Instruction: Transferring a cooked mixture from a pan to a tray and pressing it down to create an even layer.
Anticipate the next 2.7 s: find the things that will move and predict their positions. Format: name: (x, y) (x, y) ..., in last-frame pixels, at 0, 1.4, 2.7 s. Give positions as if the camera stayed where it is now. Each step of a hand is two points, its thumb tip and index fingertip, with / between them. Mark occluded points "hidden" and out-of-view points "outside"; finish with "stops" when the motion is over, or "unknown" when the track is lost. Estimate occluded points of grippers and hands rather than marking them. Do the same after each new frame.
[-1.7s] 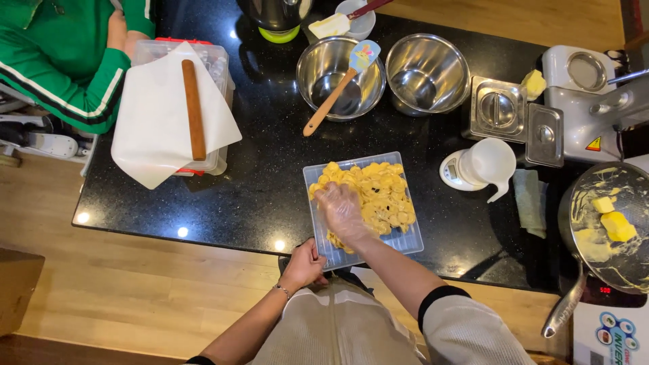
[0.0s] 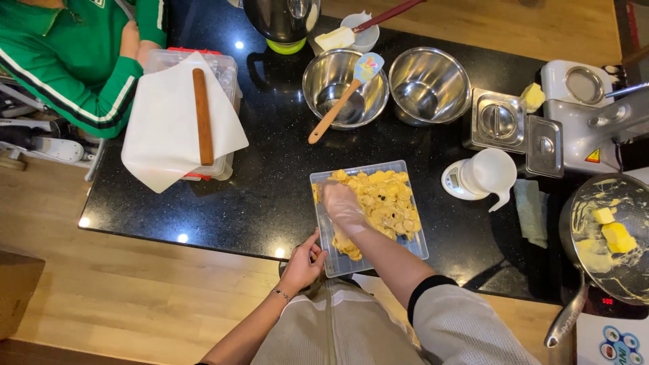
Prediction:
left hand: (324, 252)/(318, 231) (326, 254)/(319, 234) (310, 187)/(316, 182)
right hand: (328, 195)/(327, 198) (327, 191)/(328, 194) (342, 181)/(343, 183)

